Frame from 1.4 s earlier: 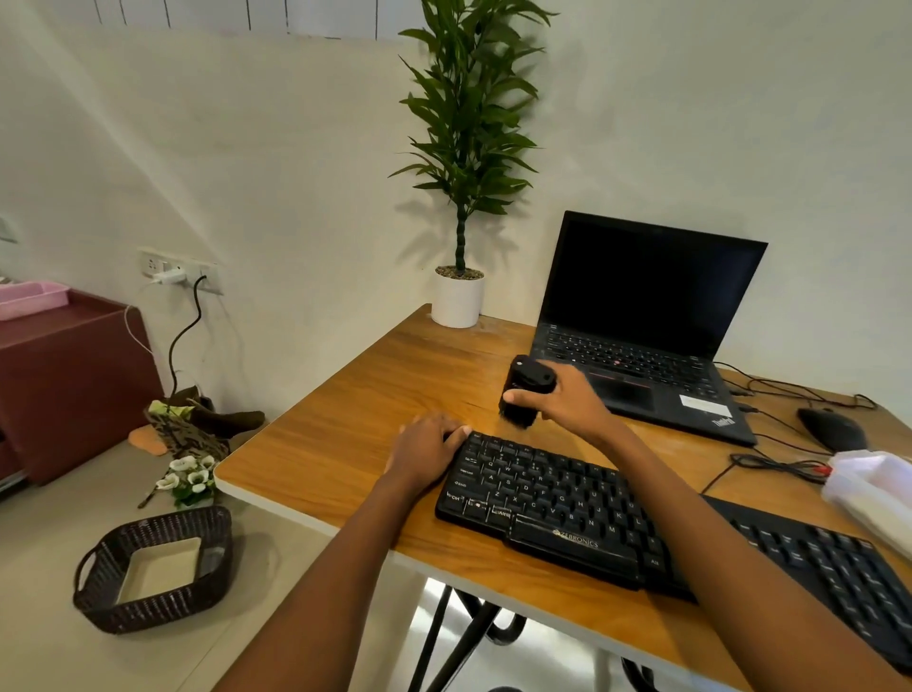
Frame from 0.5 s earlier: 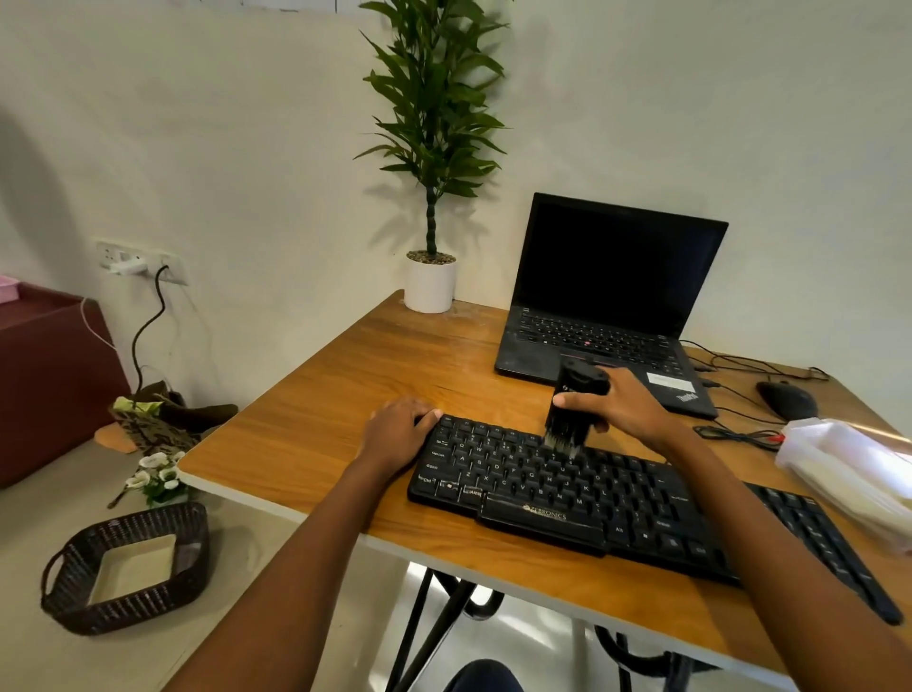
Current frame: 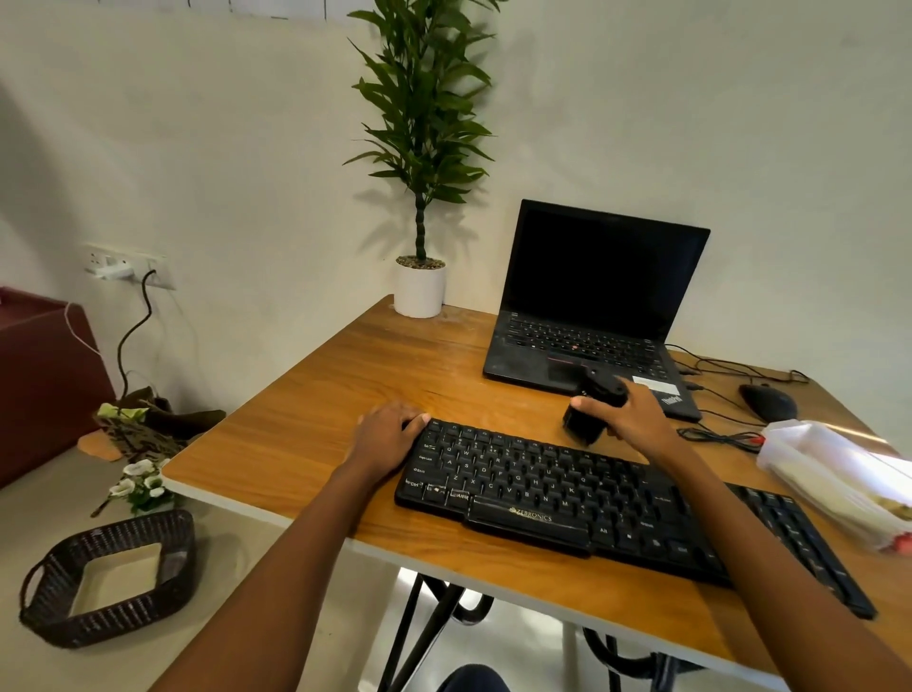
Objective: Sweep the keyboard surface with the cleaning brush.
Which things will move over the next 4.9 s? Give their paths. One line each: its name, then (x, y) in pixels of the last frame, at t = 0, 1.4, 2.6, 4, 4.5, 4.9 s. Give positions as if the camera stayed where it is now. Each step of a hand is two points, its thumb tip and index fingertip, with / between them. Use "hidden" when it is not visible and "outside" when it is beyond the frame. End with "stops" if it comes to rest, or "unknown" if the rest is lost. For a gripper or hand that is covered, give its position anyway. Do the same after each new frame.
black cleaning brush: (593, 407) (619, 516) (549, 468) (554, 479) (489, 463) (494, 455)
left hand: (424, 411)/(423, 414) (481, 535)/(421, 422) (486, 525)/(422, 420) (479, 519)/(416, 415) stops
right hand: (573, 400)/(585, 398) (584, 494)/(596, 511) (524, 458)/(534, 464) (523, 469)/(530, 469) (457, 448)/(464, 447) (464, 444)/(468, 442)

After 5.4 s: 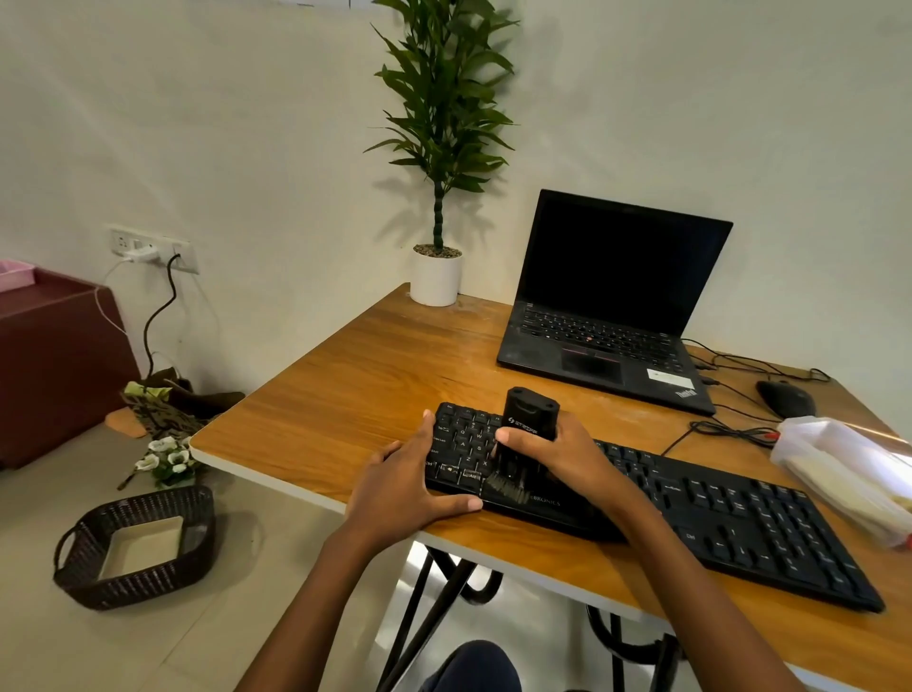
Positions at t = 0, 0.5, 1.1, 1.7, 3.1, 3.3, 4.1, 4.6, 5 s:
black cleaning brush: (523, 438) (606, 462) (504, 434) (489, 437) (505, 432) (503, 445) (481, 433) (473, 448) (475, 449)
left hand: (490, 500)/(432, 398) (486, 500)/(432, 403) (479, 494)/(428, 405) (479, 495)/(428, 404) (481, 497)/(428, 402) (479, 495)/(428, 403) (456, 490)/(431, 418) stops
right hand: (497, 429)/(502, 429) (580, 454)/(579, 449) (477, 418)/(484, 424) (462, 423)/(471, 429) (480, 408)/(503, 402) (477, 428)/(496, 420) (461, 415)/(485, 403) (448, 426)/(464, 410) (451, 426)/(466, 409)

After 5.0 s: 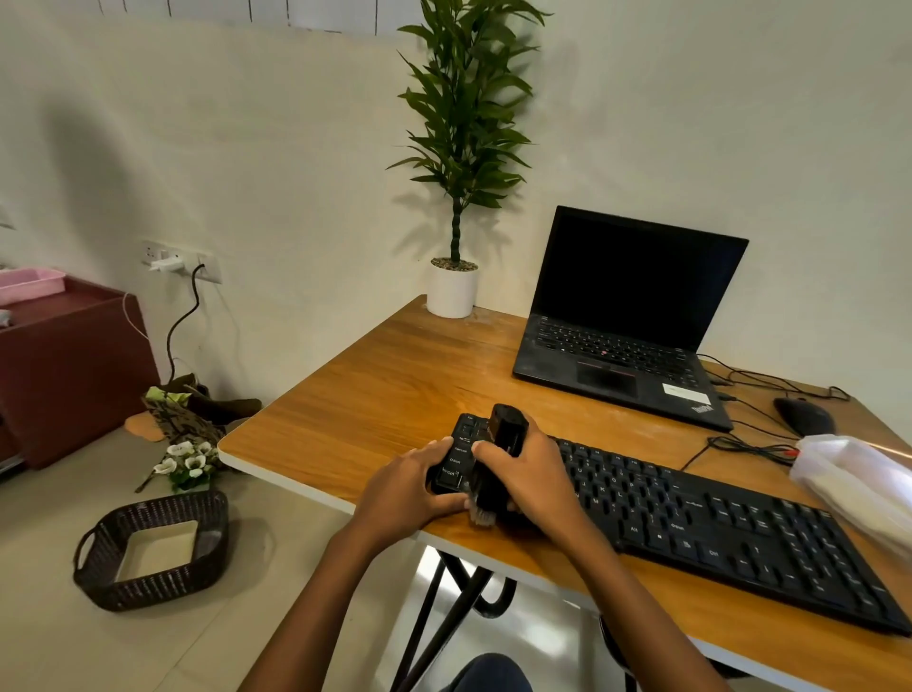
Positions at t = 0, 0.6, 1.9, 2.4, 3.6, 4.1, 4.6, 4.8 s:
black cleaning brush: (496, 459) (504, 421) (480, 446) (477, 422) (497, 431) (524, 436) (558, 440) (579, 417)
left hand: (471, 495)/(452, 425) (479, 500)/(453, 428) (477, 498)/(455, 429) (480, 497)/(463, 437) (481, 500)/(453, 427) stops
right hand: (472, 436)/(486, 420) (481, 402)/(496, 392) (459, 426)/(474, 419) (460, 402)/(479, 396) (470, 422)/(486, 404) (498, 424)/(515, 407) (533, 429)/(550, 415) (565, 393)/(582, 391)

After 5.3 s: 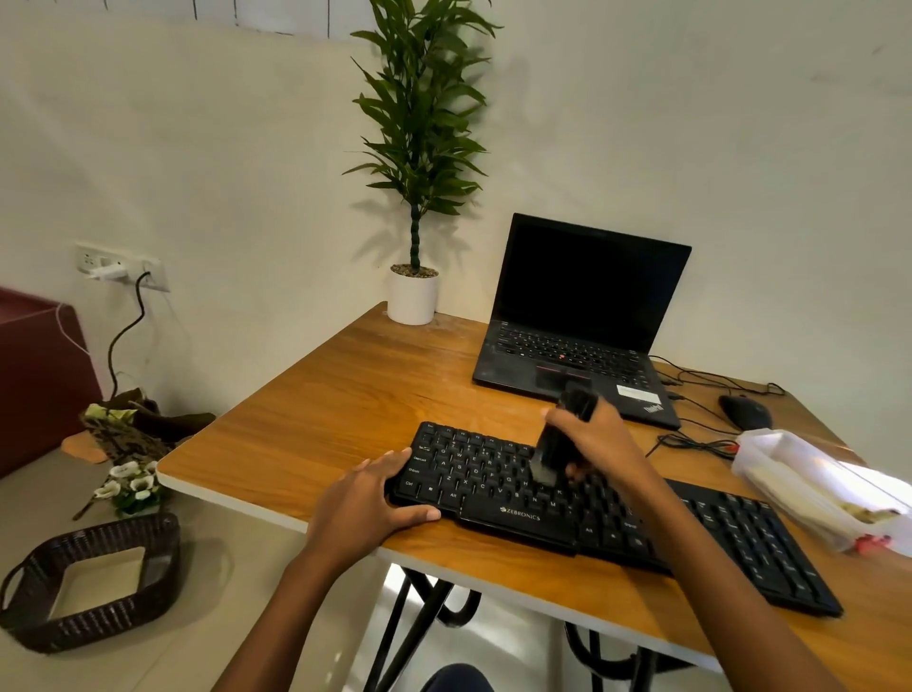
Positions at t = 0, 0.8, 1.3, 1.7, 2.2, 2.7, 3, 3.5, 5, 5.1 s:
black cleaning brush: (561, 431) (601, 462) (633, 440) (688, 431) (734, 454) (806, 525) (773, 484) (820, 475) outside outside
left hand: (441, 509)/(408, 438) (439, 508)/(407, 439) (562, 537)/(539, 415) (589, 549)/(584, 439) (597, 547)/(590, 436) (594, 549)/(613, 445) (598, 546)/(623, 451) (595, 544)/(627, 449) (593, 542)/(617, 440) (593, 543)/(617, 441)
right hand: (543, 411)/(558, 407) (567, 439)/(583, 429) (581, 422)/(600, 409) (624, 407)/(648, 401) (661, 424)/(675, 420) (701, 478)/(711, 472) (683, 448)/(697, 438) (726, 441)/(744, 433) (804, 522)/(815, 511) (813, 527)/(823, 514)

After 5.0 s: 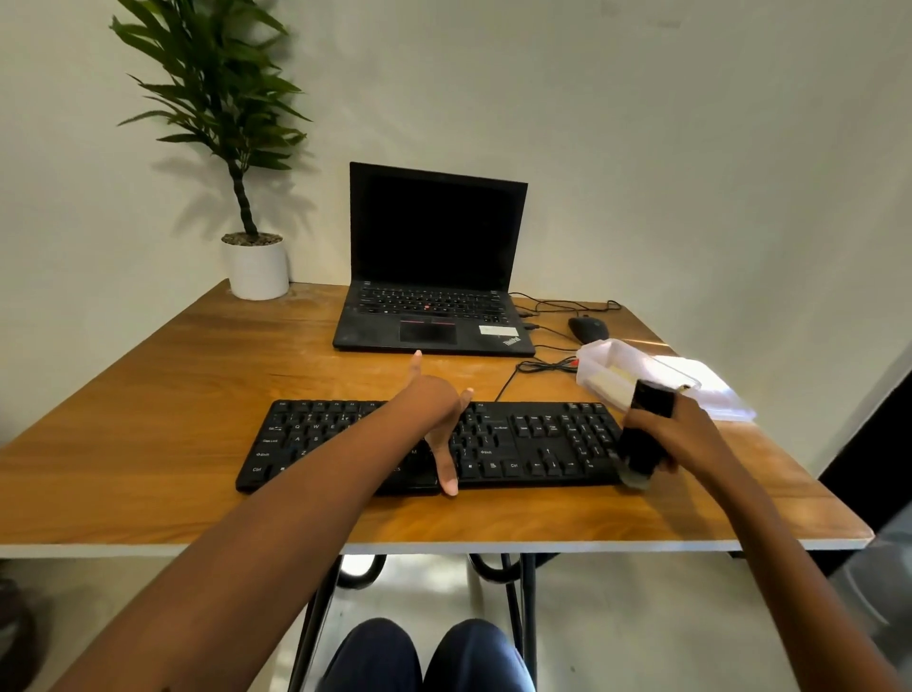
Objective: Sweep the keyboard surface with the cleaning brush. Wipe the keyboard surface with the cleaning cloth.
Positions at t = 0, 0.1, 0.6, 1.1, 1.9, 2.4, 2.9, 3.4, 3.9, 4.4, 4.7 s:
black cleaning brush: (646, 431) (652, 430) (660, 418) (738, 479) (713, 472) (705, 464) stops
yellow cleaning cloth: (616, 384) (616, 384) (616, 384) (616, 384) (616, 384) (629, 386) (636, 382) (718, 306) (657, 368) (567, 445) (528, 455)
right hand: (619, 411)/(628, 400) (624, 413)/(633, 401) (633, 410)/(650, 392) (760, 463)/(741, 457) (727, 444)/(752, 442) (617, 383)/(632, 378) (619, 373)/(621, 373) (704, 308)/(699, 304) (652, 393)/(645, 384) (544, 452)/(537, 405) (528, 469)/(512, 429)

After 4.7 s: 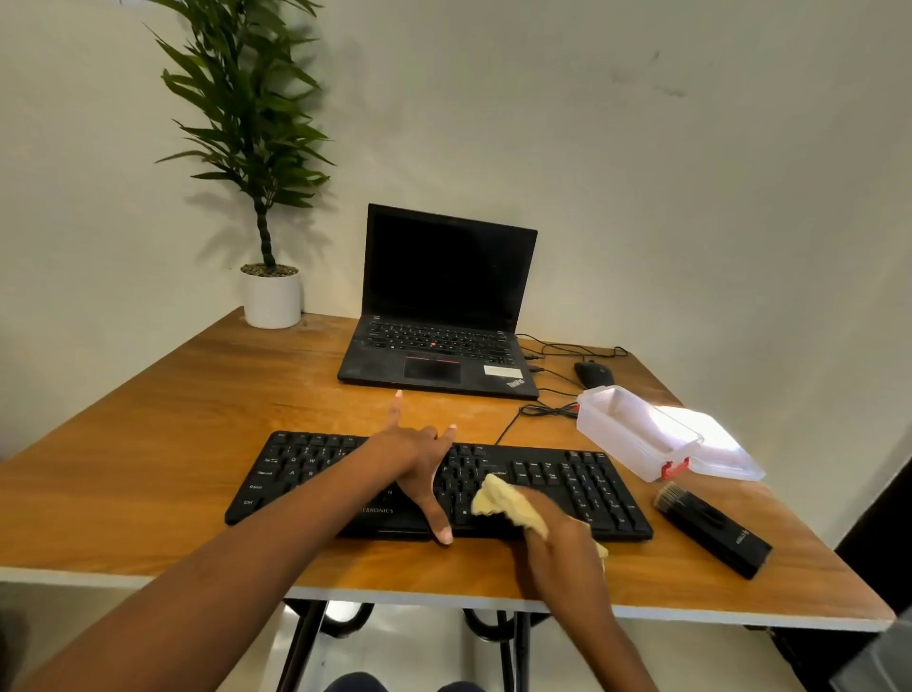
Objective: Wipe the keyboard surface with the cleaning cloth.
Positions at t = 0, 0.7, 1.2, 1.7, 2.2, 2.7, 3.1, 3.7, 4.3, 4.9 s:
yellow cleaning cloth: (520, 508) (539, 486) (622, 479) (497, 531) (599, 477) (436, 540) (531, 455) (393, 524) (503, 470) (505, 467)
left hand: (454, 526)/(456, 413) (452, 526)/(449, 419) (451, 529)/(446, 421) (449, 518)/(446, 421) (416, 536)/(392, 475) (410, 526)/(385, 474) (414, 525)/(383, 477) (404, 525)/(382, 476) (414, 523)/(383, 479) (413, 524)/(381, 479)
right hand: (525, 520)/(510, 475) (521, 489)/(513, 442) (626, 485)/(628, 447) (444, 610)/(463, 520) (599, 488)/(607, 450) (419, 554)/(407, 489) (539, 448)/(546, 436) (391, 537)/(380, 497) (495, 463)/(485, 447) (477, 467)/(467, 436)

